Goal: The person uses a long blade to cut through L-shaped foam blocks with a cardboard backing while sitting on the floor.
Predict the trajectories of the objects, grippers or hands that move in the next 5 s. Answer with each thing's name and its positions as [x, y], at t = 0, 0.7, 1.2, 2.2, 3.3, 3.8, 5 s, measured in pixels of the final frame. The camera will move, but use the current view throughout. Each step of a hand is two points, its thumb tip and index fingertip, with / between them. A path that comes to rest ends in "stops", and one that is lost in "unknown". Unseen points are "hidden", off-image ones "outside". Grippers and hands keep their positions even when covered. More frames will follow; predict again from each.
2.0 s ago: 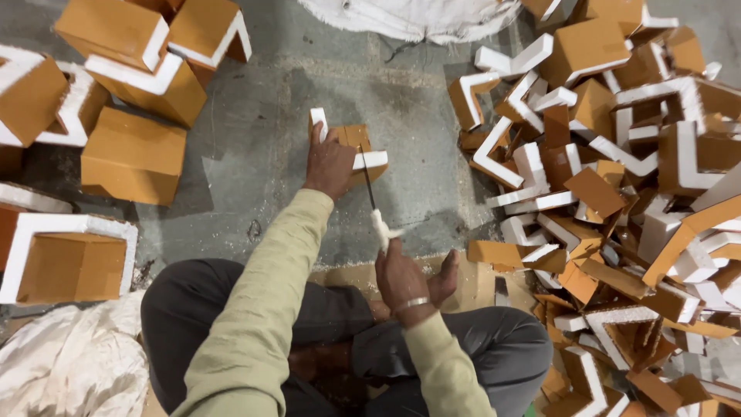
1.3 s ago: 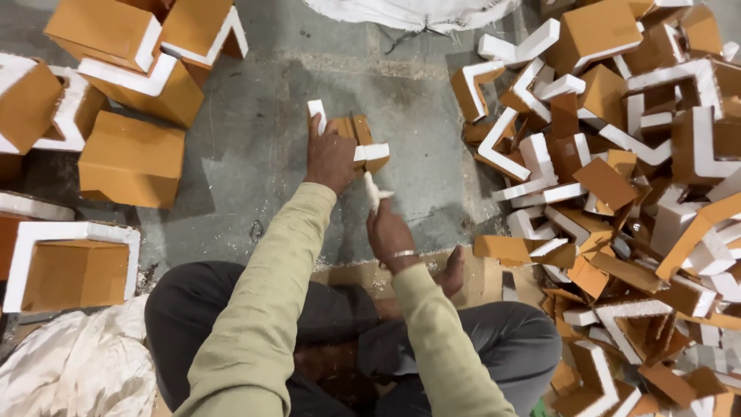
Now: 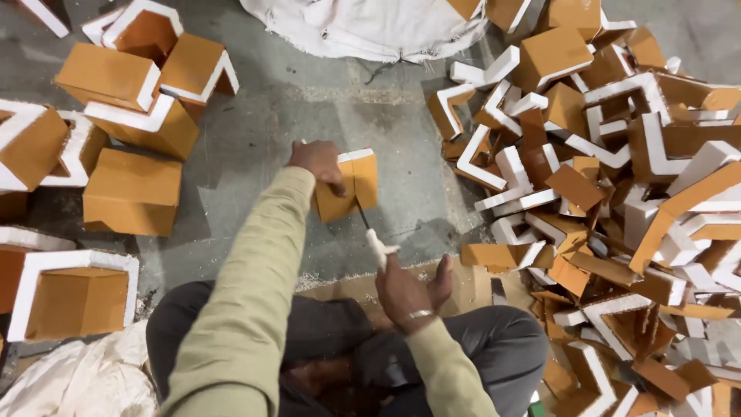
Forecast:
long blade with cloth-wrapped handle: [372, 236] [373, 204] [373, 243] [638, 231] [476, 191] [446, 232] outside
L-shaped foam and cardboard block: [344, 183] [356, 174] [352, 185] [345, 214] outside outside outside
small foam and cardboard offcut: hidden hidden [373, 183] [594, 222] hidden hidden hidden
left hand: [338, 191]/[330, 172] [389, 162]/[356, 159] [372, 149]/[349, 147] [356, 204]/[338, 188] outside [145, 116]/[122, 118] [346, 180]/[340, 167]
right hand: [381, 269]/[390, 259] [380, 235]/[388, 228] [382, 261]/[388, 250] [580, 255]/[596, 257] [474, 253]/[488, 230] [459, 269]/[477, 247] outside

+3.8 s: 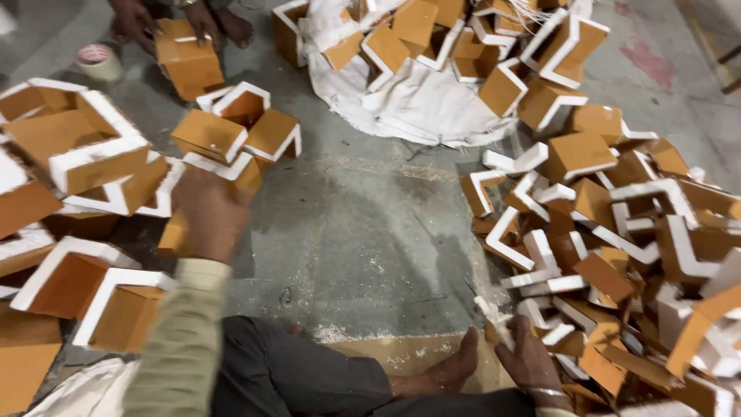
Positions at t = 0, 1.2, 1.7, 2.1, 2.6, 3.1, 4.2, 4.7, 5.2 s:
long blade with cloth-wrapped handle: [484, 306] [414, 59] [435, 122] [446, 70] [469, 221] [543, 143] [449, 242] [450, 257] [400, 261]
L-shaped foam and cardboard block: [388, 53] [388, 53] [388, 53] [395, 59] [467, 133] [483, 129] [366, 210] [371, 242] [375, 253]
left hand: [251, 182]/[232, 182] [400, 248]/[394, 236] [399, 246]/[395, 233] [395, 252]/[391, 240] [395, 247]/[389, 236] [392, 249]/[385, 237] [356, 208]/[329, 194] [356, 219]/[346, 205] [367, 232]/[367, 216]
right hand: [498, 345]/[515, 324] [423, 83]/[430, 77] [457, 144]/[461, 135] [450, 92]/[459, 88] [518, 248]/[519, 228] [546, 162]/[549, 167] [470, 289]/[468, 283] [438, 294]/[444, 283] [397, 289]/[410, 283]

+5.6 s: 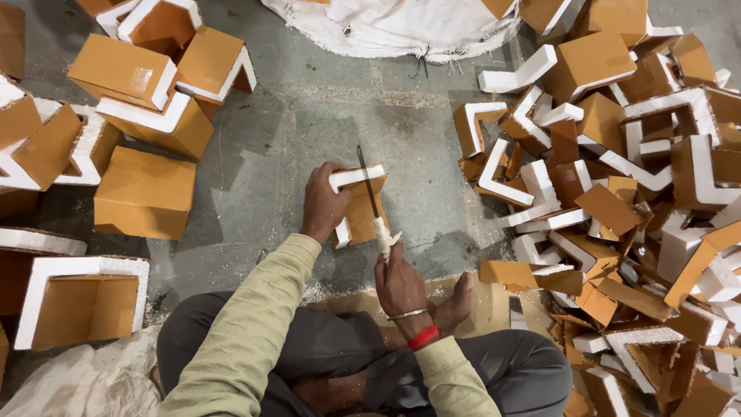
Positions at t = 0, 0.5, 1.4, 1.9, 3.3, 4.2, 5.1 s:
long blade with cloth-wrapped handle: [380, 225] [379, 225] [380, 227] [376, 225] [363, 191] [361, 196] [377, 248]
right hand: [379, 257]/[392, 247] [379, 256]/[392, 249] [380, 260]/[394, 254] [378, 257]/[390, 249] [369, 218]/[377, 215] [369, 227]/[374, 221] [379, 275]/[393, 264]

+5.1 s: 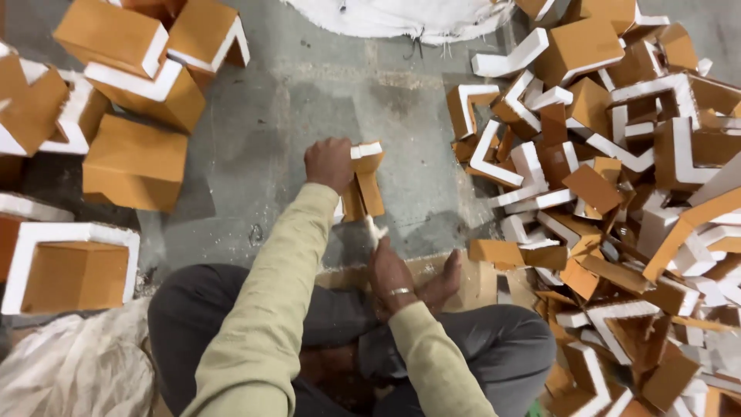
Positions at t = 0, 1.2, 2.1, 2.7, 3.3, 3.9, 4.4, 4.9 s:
long blade with cloth-wrapped handle: [370, 224] [371, 222] [393, 246] [380, 230] [379, 234] [376, 223] [369, 214] [365, 220]
L-shaped foam and cardboard block: [360, 181] [354, 171] [352, 182] [348, 171] [347, 169] [351, 160] stops
left hand: [343, 154]/[345, 149] [333, 143]/[332, 138] [345, 156]/[332, 154] [350, 181]/[349, 182] [355, 184]/[348, 181] [360, 182]/[349, 179] [357, 186]/[353, 178] [352, 176]/[355, 174]
right hand: [372, 249]/[386, 240] [373, 249]/[387, 242] [398, 282]/[416, 263] [379, 264]/[394, 253] [382, 265]/[394, 256] [378, 255]/[389, 247] [374, 245]/[383, 239] [373, 250]/[377, 245]

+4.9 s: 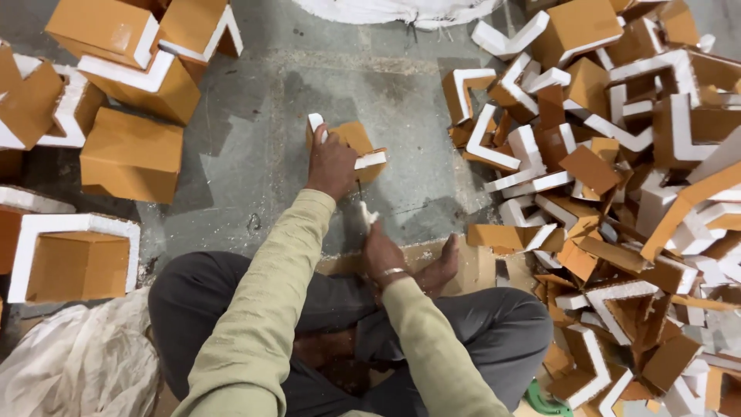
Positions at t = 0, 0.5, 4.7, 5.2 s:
long blade with cloth-wrapped handle: [364, 208] [381, 226] hidden [506, 245]
L-shaped foam and cardboard block: [347, 151] [357, 181] [85, 10] [107, 111]
left hand: [350, 164]/[353, 162] [375, 192]/[356, 156] [77, 93]/[21, 55] [111, 156]/[82, 130]
right hand: [372, 238]/[376, 233] [388, 258]/[398, 251] unknown

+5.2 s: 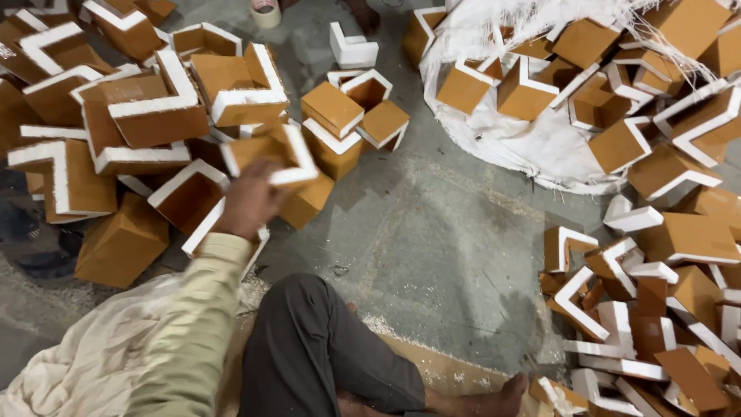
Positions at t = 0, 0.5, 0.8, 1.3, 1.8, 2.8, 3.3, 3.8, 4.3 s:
long blade with cloth-wrapped handle: [556, 396] [544, 370] [604, 374] outside [734, 227] [469, 279] [470, 297] [459, 294] [457, 295]
L-shaped foam and cardboard block: [272, 160] [281, 191] stops
L-shaped foam and cardboard block: [689, 240] [689, 240] [689, 240] [689, 240] outside [483, 255] [457, 268] [461, 263] [460, 263]
left hand: [286, 194]/[279, 172] [495, 362]/[505, 378] [380, 232]/[375, 210] [446, 303]/[442, 290] [395, 307]/[397, 307] [449, 232]/[435, 223] [442, 257]/[444, 237] [440, 247]/[439, 231] [439, 249]/[438, 231]
right hand: [528, 399]/[537, 382] [538, 404]/[567, 386] [596, 404]/[614, 397] [709, 269]/[726, 268] [690, 233]/[700, 234] [458, 304]/[469, 283] [458, 327]/[463, 329] [449, 326]/[462, 326] [446, 327]/[460, 324]

